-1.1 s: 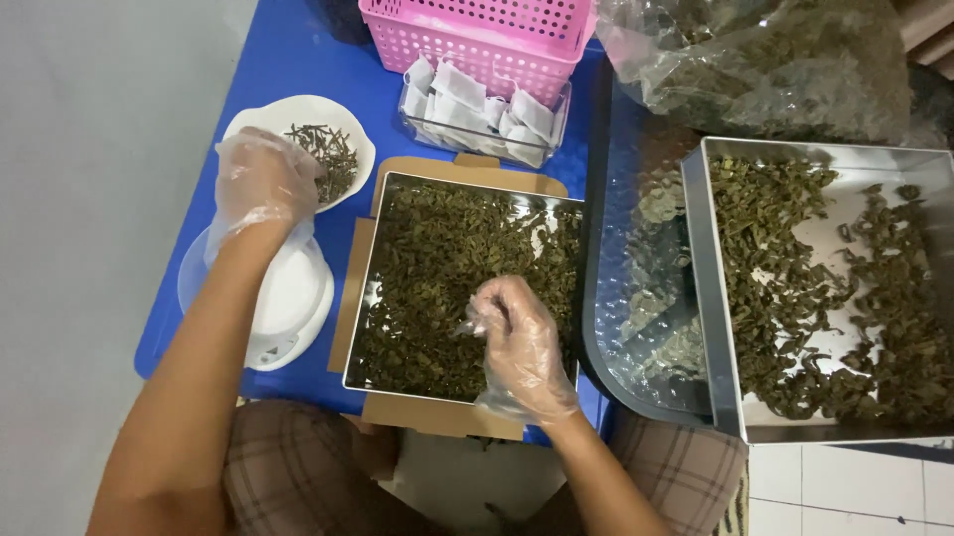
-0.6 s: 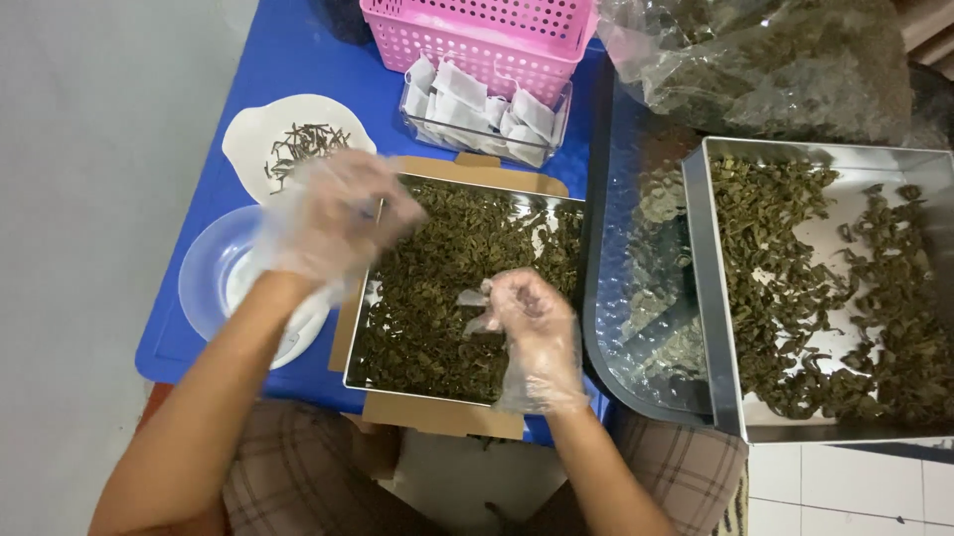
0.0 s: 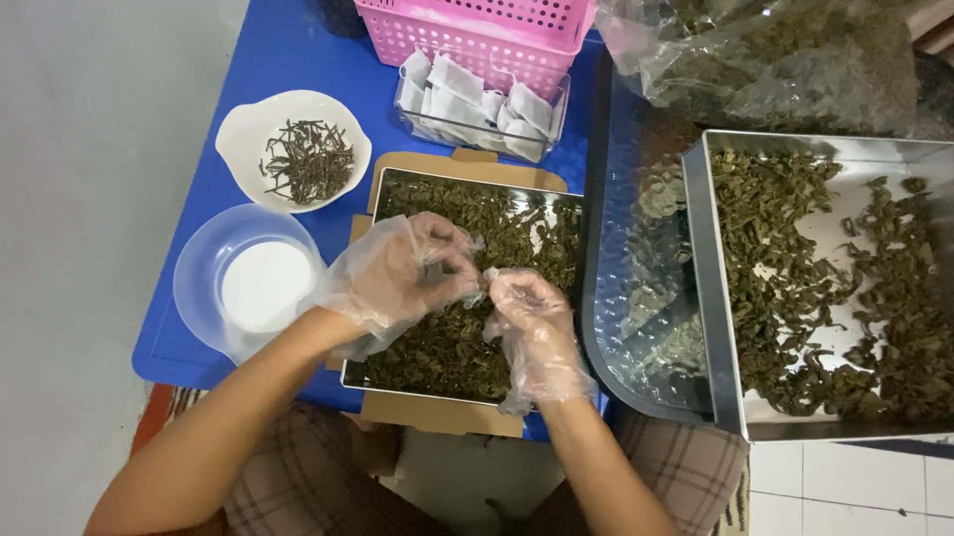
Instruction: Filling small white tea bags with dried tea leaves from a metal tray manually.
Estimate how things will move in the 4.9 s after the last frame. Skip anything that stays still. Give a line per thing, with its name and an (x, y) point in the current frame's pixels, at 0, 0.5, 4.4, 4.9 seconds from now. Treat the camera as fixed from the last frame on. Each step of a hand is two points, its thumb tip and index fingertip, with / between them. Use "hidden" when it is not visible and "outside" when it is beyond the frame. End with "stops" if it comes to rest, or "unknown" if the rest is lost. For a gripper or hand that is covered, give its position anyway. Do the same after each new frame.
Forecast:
small dried tea leaf piece: (486, 278) (487, 277) (475, 299) (474, 288)
left hand: (475, 288)/(456, 289) (476, 282)/(464, 271) (435, 256)/(427, 262) (455, 289)/(448, 295)
right hand: (494, 289)/(501, 284) (498, 285)/(500, 287) (476, 309)/(475, 305) (479, 305)/(482, 287)

